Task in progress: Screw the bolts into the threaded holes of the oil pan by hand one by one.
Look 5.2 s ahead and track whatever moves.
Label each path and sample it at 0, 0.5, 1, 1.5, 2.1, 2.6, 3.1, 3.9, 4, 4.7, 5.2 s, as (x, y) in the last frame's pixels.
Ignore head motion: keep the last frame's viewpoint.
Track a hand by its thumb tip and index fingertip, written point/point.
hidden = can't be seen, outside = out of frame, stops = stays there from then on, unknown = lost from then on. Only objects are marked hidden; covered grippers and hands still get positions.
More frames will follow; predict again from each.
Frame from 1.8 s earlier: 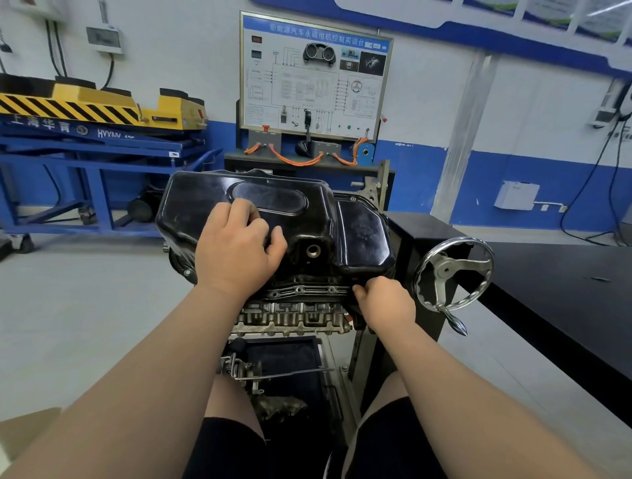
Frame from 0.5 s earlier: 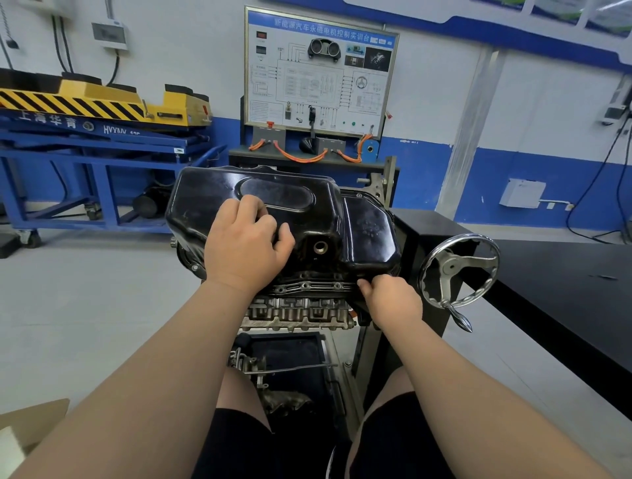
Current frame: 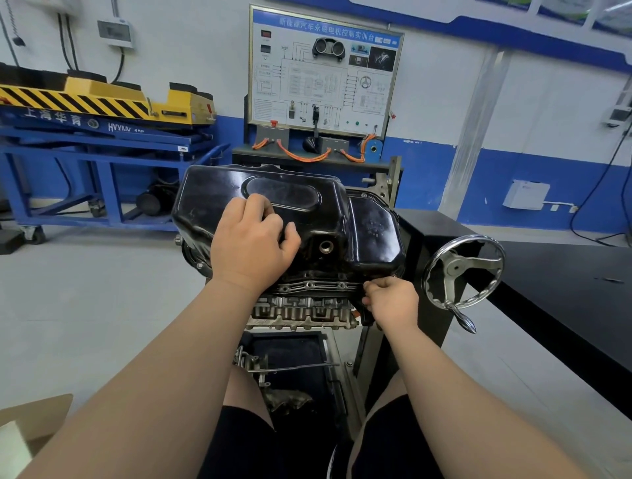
left hand: (286, 216)/(269, 229) (287, 215)/(269, 230) (285, 216)/(269, 230) (286, 216)/(270, 231) (286, 216)/(270, 230) (287, 217)/(270, 230) (288, 218)/(271, 236) (272, 222)/(269, 226) (271, 222)/(268, 225) (273, 196)/(284, 223) (254, 188)/(264, 220)
right hand: (368, 283)/(366, 285) (372, 280)/(378, 299) (364, 278)/(368, 291) (369, 283)/(365, 294) (371, 285)/(374, 286) (368, 288)/(373, 285) (369, 285)/(372, 288) (368, 284)/(370, 300) (368, 285)/(370, 297) (345, 289)/(361, 312) (265, 178)/(256, 177)

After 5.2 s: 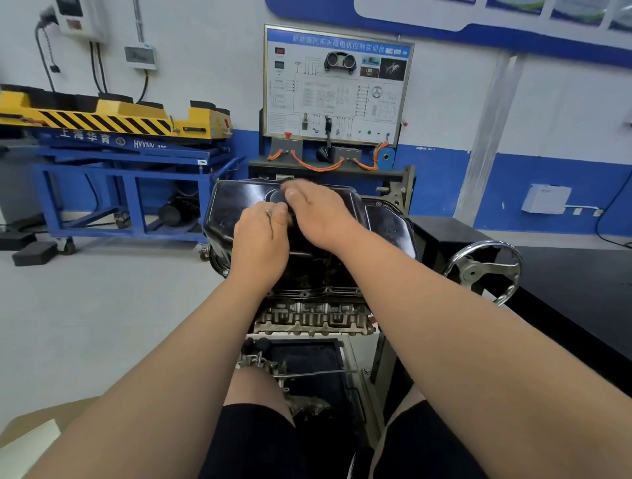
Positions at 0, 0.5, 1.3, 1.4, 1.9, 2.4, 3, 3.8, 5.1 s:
silver socket-head bolt: (268, 214) (219, 298) (231, 277) (233, 279) (239, 280) (242, 283) (243, 276) stops
left hand: (278, 200)/(288, 229) (219, 301)/(227, 314) (231, 284)/(236, 285) (232, 283)/(237, 286) (242, 278)/(241, 274) (241, 283)/(237, 274) (241, 277)/(240, 277) stops
right hand: (288, 191)/(279, 190) (279, 206)/(277, 188) stops

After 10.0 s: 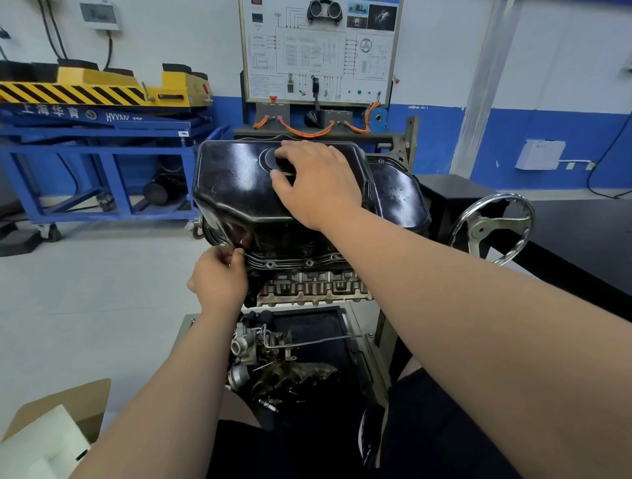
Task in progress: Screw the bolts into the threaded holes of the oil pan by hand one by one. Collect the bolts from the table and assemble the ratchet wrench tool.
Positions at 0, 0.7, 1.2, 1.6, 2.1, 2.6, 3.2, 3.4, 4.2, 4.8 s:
left hand: (235, 247)/(235, 252) (233, 246)/(233, 255) (236, 250)/(234, 251) (231, 253)/(234, 251) (285, 239)/(286, 236) (443, 216)/(395, 205) outside outside outside outside
right hand: (274, 168)/(277, 151) (275, 169)/(278, 151) (275, 167)/(276, 150) (275, 170)/(275, 151) (290, 171)/(290, 169) (460, 208)/(449, 184) outside outside outside outside

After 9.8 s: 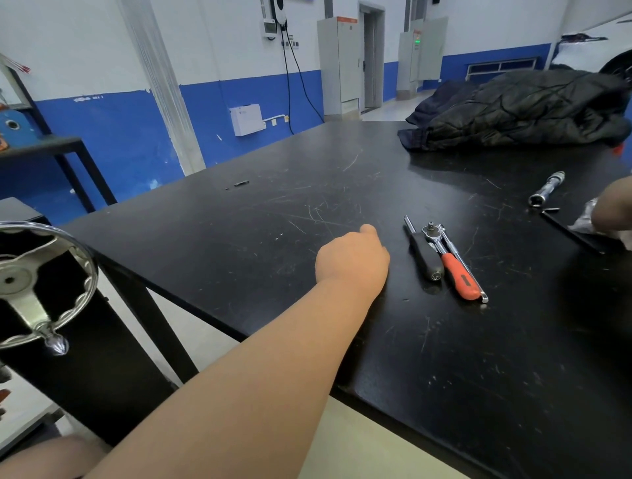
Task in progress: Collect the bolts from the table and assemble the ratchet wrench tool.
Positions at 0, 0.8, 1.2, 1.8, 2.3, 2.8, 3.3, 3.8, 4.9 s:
bunch of silver bolts: hidden hidden hidden (359, 242) (308, 243) (312, 259) (385, 265) (324, 256) (348, 261)
silver socket-head bolt: hidden (404, 239) (394, 237) (340, 212) hidden hidden hidden hidden hidden

